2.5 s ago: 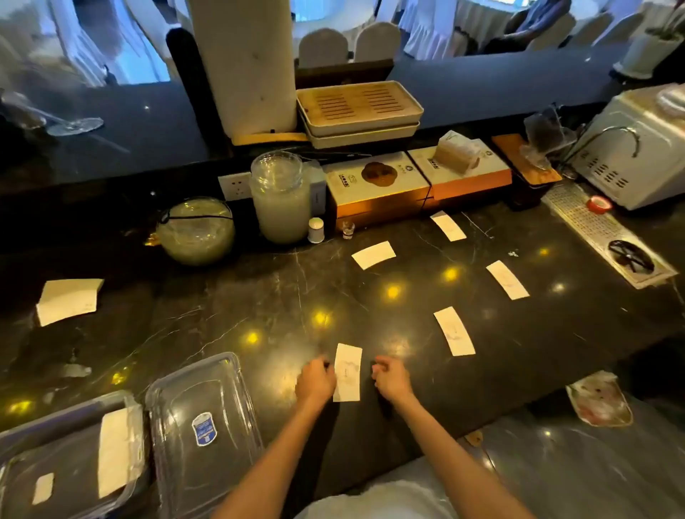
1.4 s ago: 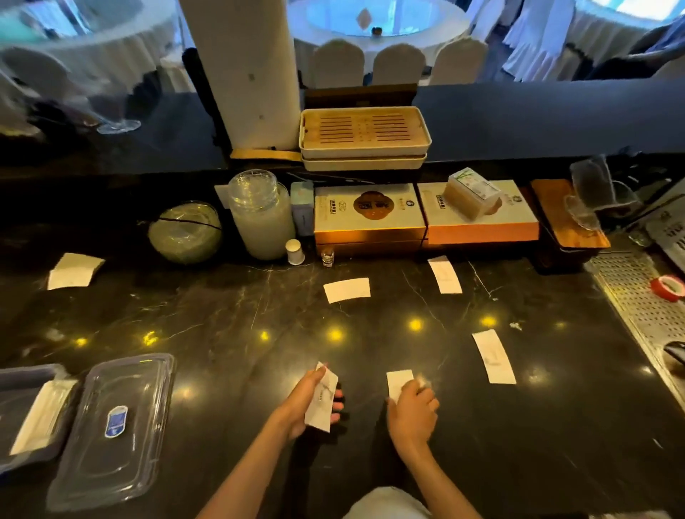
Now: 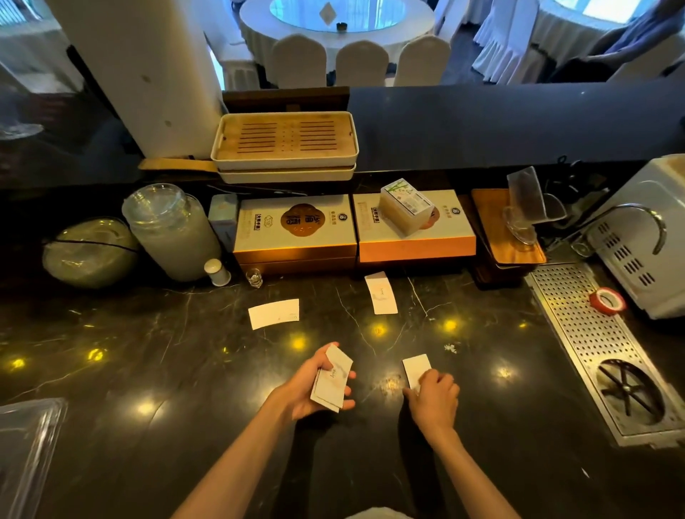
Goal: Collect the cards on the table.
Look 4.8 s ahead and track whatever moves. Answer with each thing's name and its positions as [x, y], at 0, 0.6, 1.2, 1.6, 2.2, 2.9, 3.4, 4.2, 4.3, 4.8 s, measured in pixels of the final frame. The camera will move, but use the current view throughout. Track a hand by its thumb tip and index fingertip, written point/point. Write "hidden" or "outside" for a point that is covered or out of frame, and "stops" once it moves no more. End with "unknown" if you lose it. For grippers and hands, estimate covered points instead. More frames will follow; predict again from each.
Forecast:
stack of white cards: [331, 381] [313, 394] [293, 366] [277, 376] [245, 384] [210, 380] [237, 408] [149, 439] [118, 452] outside
white card: [417, 371] [320, 389] hidden hidden hidden hidden hidden hidden hidden hidden
white card: [381, 293] [381, 293] [379, 289] [332, 296] [256, 377] hidden hidden hidden hidden hidden
white card: [274, 312] [274, 312] [274, 312] [274, 312] [274, 312] [272, 315] [269, 359] hidden hidden hidden
left hand: [335, 368]/[344, 349] [334, 335]/[358, 377] [298, 341]/[306, 339] [277, 335]/[296, 354] [256, 326]/[285, 350] [200, 342]/[221, 347] [242, 347]/[282, 368] [158, 368]/[204, 373] [126, 382]/[176, 381] outside/[35, 478]
right hand: [407, 387]/[427, 379] [340, 388]/[328, 384] [375, 299]/[398, 292] [344, 315]/[347, 304] [274, 366]/[268, 360] [286, 327]/[289, 316] [302, 376]/[299, 367] [137, 506]/[170, 426] outside/[130, 442] outside

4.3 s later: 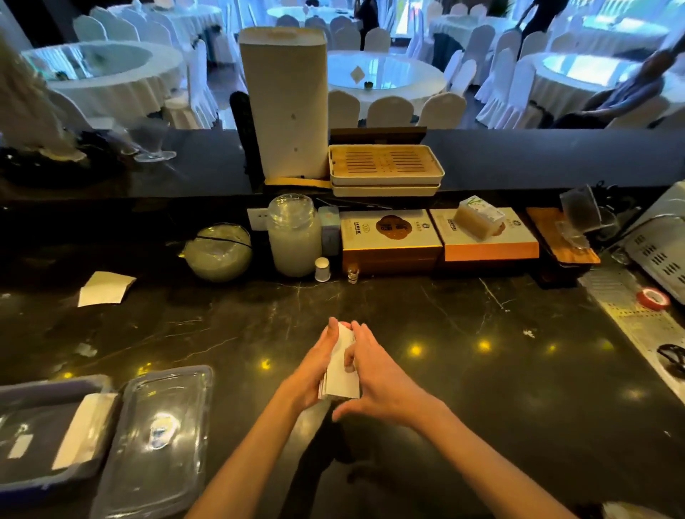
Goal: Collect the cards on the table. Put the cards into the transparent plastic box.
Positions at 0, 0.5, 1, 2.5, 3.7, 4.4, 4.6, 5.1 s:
stack of white cards: [341, 366] [242, 440] outside outside outside outside outside [50, 293]
left hand: [334, 319]/[353, 329] [251, 391]/[274, 388] outside/[248, 507] outside outside outside outside [25, 295]/[37, 285]
right hand: [329, 415]/[342, 363] [222, 488]/[243, 436] outside/[276, 475] outside outside outside outside [65, 293]/[68, 288]

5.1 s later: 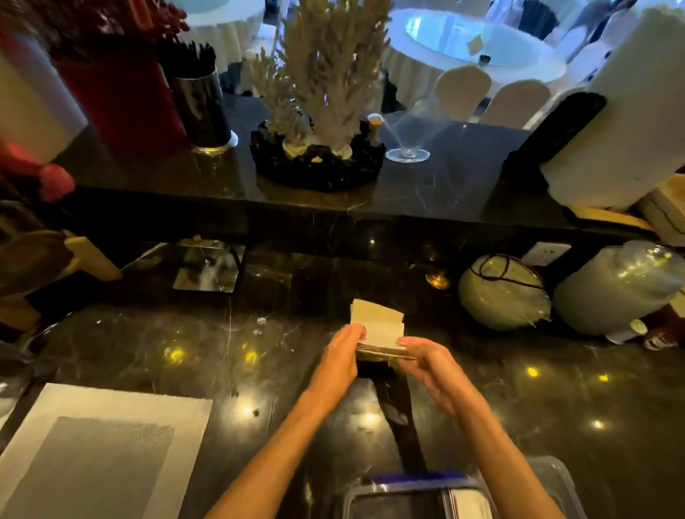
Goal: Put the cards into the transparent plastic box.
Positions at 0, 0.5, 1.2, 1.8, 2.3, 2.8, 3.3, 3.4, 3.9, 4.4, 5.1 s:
stack of white cards: [382, 350] [386, 335] [386, 307] [376, 288] [375, 289] [376, 295] [391, 420] [396, 446] outside outside outside
left hand: [352, 350]/[366, 338] [369, 331]/[361, 315] [376, 316]/[367, 286] [368, 301]/[366, 269] [367, 300]/[364, 276] [364, 308]/[360, 287] [372, 409]/[361, 367] [378, 423]/[358, 382] outside outside outside/[338, 487]
right hand: [402, 353]/[395, 343] [401, 333]/[406, 325] [398, 317]/[406, 298] [387, 302]/[391, 275] [389, 301]/[392, 274] [389, 305]/[388, 282] [403, 449]/[408, 420] [402, 482]/[411, 450] outside outside outside/[413, 518]

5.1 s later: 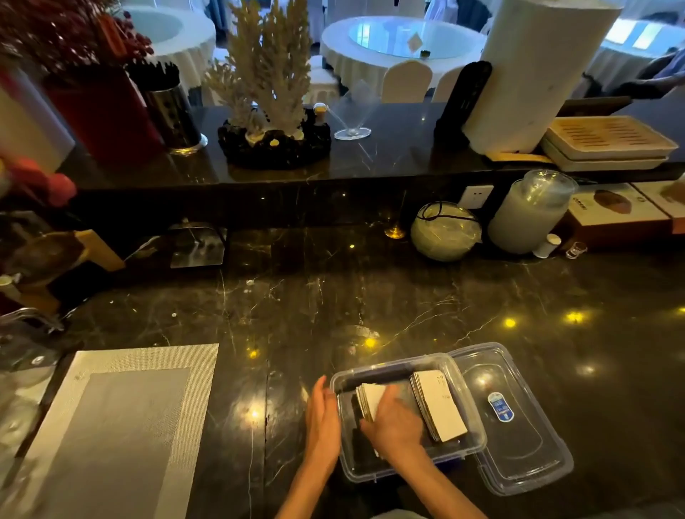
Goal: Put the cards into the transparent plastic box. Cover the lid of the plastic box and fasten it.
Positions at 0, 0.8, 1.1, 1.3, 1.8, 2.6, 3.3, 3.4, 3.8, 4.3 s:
stack of white cards: [372, 409] [369, 420] [358, 427] stops
transparent lid with blue label: [506, 414] [506, 414] [506, 414] [506, 414] [506, 414] [506, 414] [481, 410] [492, 407] [487, 339] [387, 402]
left hand: [331, 388]/[325, 373] [340, 399]/[338, 374] [337, 405]/[338, 387] [335, 407]/[338, 388] [337, 404]/[338, 387] [392, 363]/[389, 340] [490, 358]/[476, 351] [500, 354]/[492, 351] [471, 310]/[462, 299] [352, 428]/[340, 415]
right hand: [359, 418]/[385, 388] [372, 405]/[375, 395] [360, 409]/[360, 404] [360, 406]/[355, 415] [363, 402]/[355, 413] [493, 412]/[483, 412] [562, 494]/[565, 490] [570, 482]/[574, 483] [577, 382]/[574, 355] [464, 390]/[460, 362]

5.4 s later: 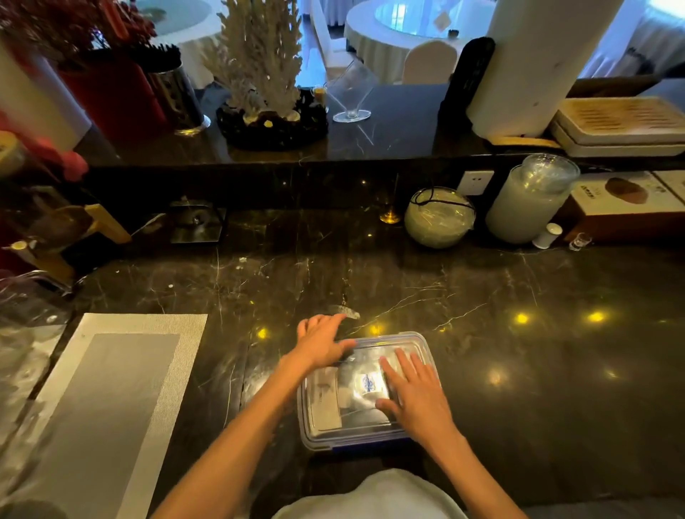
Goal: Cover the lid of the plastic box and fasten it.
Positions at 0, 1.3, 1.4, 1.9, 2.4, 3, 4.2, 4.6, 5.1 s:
transparent plastic box: [366, 396] [366, 396] [366, 396] [366, 396] [366, 396] [366, 396] [355, 344] [337, 263] [330, 218]
transparent lid with blue label: [367, 387] [367, 386] [368, 386] [369, 384] [369, 386] [369, 387] [353, 335] [335, 253] [329, 210]
left hand: [354, 338]/[344, 312] [358, 360]/[360, 336] [348, 396]/[352, 376] [327, 459]/[343, 414] [340, 455]/[346, 419] [311, 420]/[284, 388] [344, 378]/[335, 342] [326, 280]/[320, 257] [320, 234]/[314, 213]
right hand: [376, 395]/[384, 350] [391, 391]/[392, 360] [410, 409]/[407, 384] [407, 458]/[410, 410] [412, 447]/[412, 410] [446, 409]/[451, 380] [378, 374]/[378, 339] [355, 281]/[355, 257] [345, 233]/[345, 215]

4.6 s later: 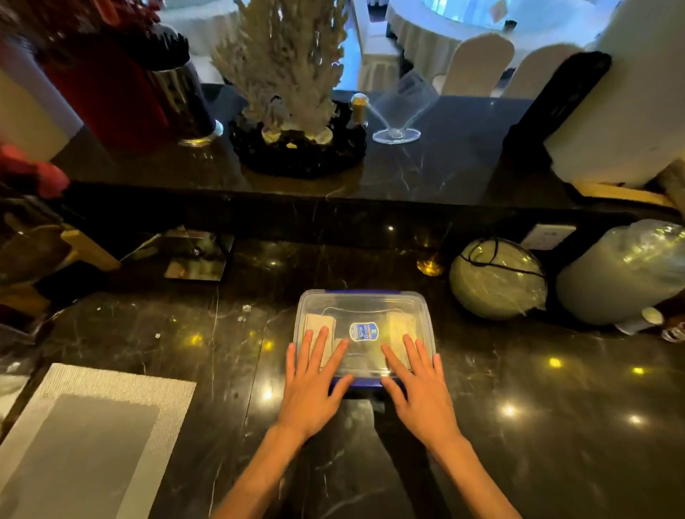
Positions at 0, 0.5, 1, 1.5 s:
transparent plastic box: [364, 340] [359, 270] [357, 262] [358, 263]
transparent lid with blue label: [364, 334] [359, 264] [357, 257] [358, 258]
left hand: [349, 375]/[344, 338] [345, 296]/[340, 265] [343, 288]/[339, 258] [343, 289]/[338, 261]
right hand: [386, 376]/[389, 341] [377, 298]/[379, 272] [377, 291]/[378, 266] [376, 290]/[378, 266]

